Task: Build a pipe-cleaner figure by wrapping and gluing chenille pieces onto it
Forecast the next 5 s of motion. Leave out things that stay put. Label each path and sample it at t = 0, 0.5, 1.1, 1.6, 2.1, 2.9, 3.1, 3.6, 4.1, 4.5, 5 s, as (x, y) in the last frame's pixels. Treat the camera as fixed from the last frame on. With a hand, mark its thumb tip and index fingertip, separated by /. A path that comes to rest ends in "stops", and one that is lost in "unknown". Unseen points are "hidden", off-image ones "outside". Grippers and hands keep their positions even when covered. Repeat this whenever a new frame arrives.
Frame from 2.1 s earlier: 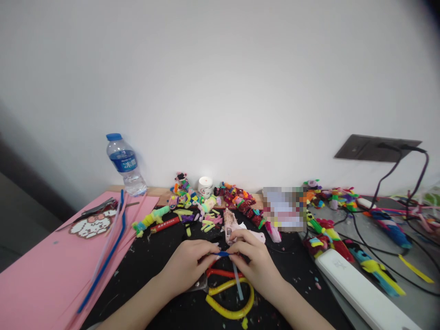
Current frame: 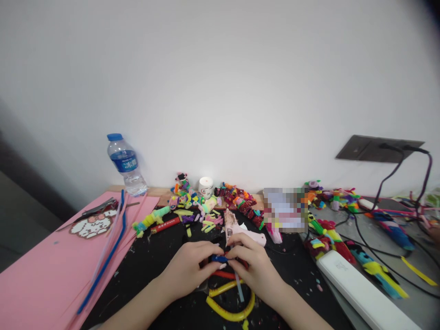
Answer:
short blue pipe cleaner piece: (220, 258) (222, 259) (222, 258) (223, 254) (219, 253) (223, 251) stops
left hand: (221, 262)/(226, 258) (219, 258)/(217, 269) (221, 260)/(226, 258) (217, 254)/(219, 259) (207, 238)/(201, 254) (207, 235)/(203, 243) (205, 231)/(196, 251) (195, 219)/(196, 232) (208, 236)/(214, 235) (209, 241)/(217, 243) (207, 239)/(211, 246)
right hand: (232, 259)/(225, 262) (231, 260)/(224, 264) (233, 257)/(226, 260) (233, 255)/(226, 259) (235, 254)/(229, 258) (236, 251)/(231, 254) (236, 251)/(231, 254) (237, 249)/(232, 251) stops

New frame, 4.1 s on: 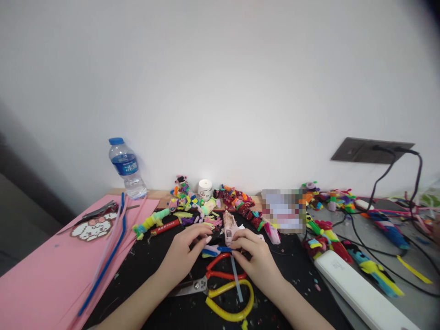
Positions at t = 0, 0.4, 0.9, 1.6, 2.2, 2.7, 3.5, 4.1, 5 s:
short blue pipe cleaner piece: (223, 249) (222, 249) (223, 249) (223, 249) (225, 249) (223, 250) (212, 246) stops
left hand: (207, 238)/(213, 236) (209, 242)/(216, 244) (206, 240)/(210, 247) (203, 236)/(212, 241) (203, 233)/(204, 251) (212, 250)/(220, 247) (203, 240)/(210, 245) (190, 223)/(192, 224) (188, 222)/(191, 218)
right hand: (236, 251)/(230, 252) (236, 250)/(230, 251) (236, 250)/(231, 251) (237, 249)/(232, 251) (236, 249)/(231, 251) (236, 252)/(230, 253) (239, 244)/(234, 242) (241, 242)/(237, 247) (240, 242)/(237, 249)

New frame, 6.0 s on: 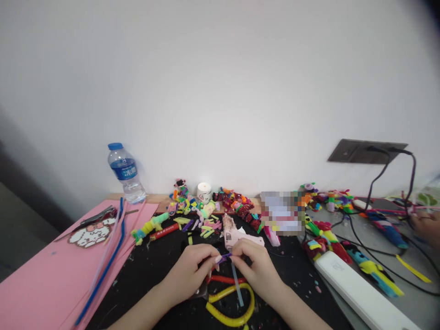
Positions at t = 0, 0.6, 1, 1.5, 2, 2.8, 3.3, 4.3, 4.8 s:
short purple pipe cleaner piece: (224, 258) (222, 253) (228, 260) (229, 258) (219, 242) (225, 247) (233, 248) stops
left hand: (217, 256)/(219, 270) (214, 249)/(216, 262) (219, 258)/(221, 268) (219, 256)/(221, 267) (209, 244)/(213, 253) (214, 249)/(218, 259) (206, 243)/(214, 238) (207, 247)/(212, 245) (211, 248)/(208, 256)
right hand: (232, 255)/(235, 264) (229, 263)/(230, 270) (226, 262)/(225, 265) (229, 259)/(227, 266) (246, 237)/(246, 247) (242, 245)/(234, 236) (243, 244)/(236, 252) stops

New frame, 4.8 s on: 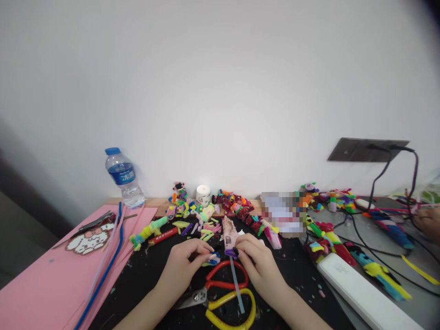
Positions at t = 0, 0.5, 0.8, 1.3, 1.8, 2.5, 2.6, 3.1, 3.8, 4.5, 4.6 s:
short purple pipe cleaner piece: (231, 252) (228, 258) (227, 262) (225, 259) (224, 264) (226, 268) (227, 266) (227, 266) (215, 239) (208, 234) (208, 234)
pale pink hot glue gun: (232, 237) (232, 237) (232, 237) (232, 237) (232, 237) (232, 237) (232, 237) (232, 237) (235, 239) (238, 245) (238, 245)
left hand: (210, 253)/(208, 262) (213, 257)/(222, 255) (218, 263)/(225, 274) (216, 257)/(219, 271) (221, 265)/(224, 271) (223, 274)/(223, 279) (223, 271)/(224, 275) (222, 269)/(223, 279) (209, 246)/(210, 254) (203, 242)/(206, 251) (203, 242)/(206, 251)
right hand: (241, 250)/(236, 259) (238, 255)/(232, 263) (233, 260)/(231, 268) (232, 260)/(231, 269) (232, 263)/(227, 271) (235, 261)/(233, 273) (236, 259)/(234, 272) (236, 260)/(233, 270) (249, 250)/(241, 232) (237, 252)/(239, 255) (236, 253)/(240, 256)

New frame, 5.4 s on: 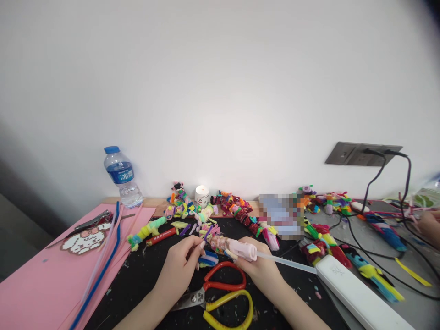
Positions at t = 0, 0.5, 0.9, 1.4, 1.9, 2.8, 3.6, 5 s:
short purple pipe cleaner piece: (207, 235) (205, 234) (205, 233) (206, 235) (207, 235) (205, 233) (207, 234) (219, 250)
pale pink hot glue gun: (236, 247) (237, 244) (237, 242) (235, 247) (235, 246) (240, 238) (235, 246) (232, 240)
left hand: (202, 243)/(205, 253) (202, 242)/(203, 251) (200, 242)/(202, 250) (201, 244)/(204, 254) (201, 243)/(203, 253) (199, 242)/(201, 251) (200, 243)/(203, 252) (213, 255)/(214, 266)
right hand: (232, 253)/(237, 258) (236, 251)/(236, 252) (238, 250)/(240, 252) (232, 252)/(234, 255) (234, 252)/(236, 255) (240, 247)/(241, 249) (235, 251)/(236, 254) (241, 255)/(234, 230)

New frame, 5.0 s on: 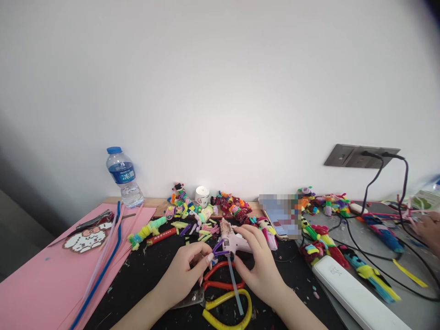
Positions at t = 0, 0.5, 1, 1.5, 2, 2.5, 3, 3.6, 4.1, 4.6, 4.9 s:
short purple pipe cleaner piece: (219, 249) (224, 261) (224, 259) (223, 260) (220, 262) (221, 264) (221, 266) (222, 267) (222, 263) (221, 263) (219, 265)
left hand: (213, 254)/(214, 265) (218, 262)/(217, 272) (218, 261)/(216, 270) (218, 262)/(216, 271) (216, 267)/(223, 262) (215, 267)/(224, 268) (215, 267)/(224, 269) (215, 268)/(224, 270) (214, 265)/(222, 267) (214, 264)/(221, 267) (216, 268)/(222, 266)
right hand: (241, 254)/(234, 230) (230, 263)/(222, 252) (231, 258)/(225, 253) (231, 258)/(224, 255) (231, 260)/(223, 259) (230, 262)/(223, 263) (230, 263)/(222, 264) (230, 263)/(223, 264) (231, 260)/(224, 260) (231, 261)/(225, 263) (231, 262)/(225, 264)

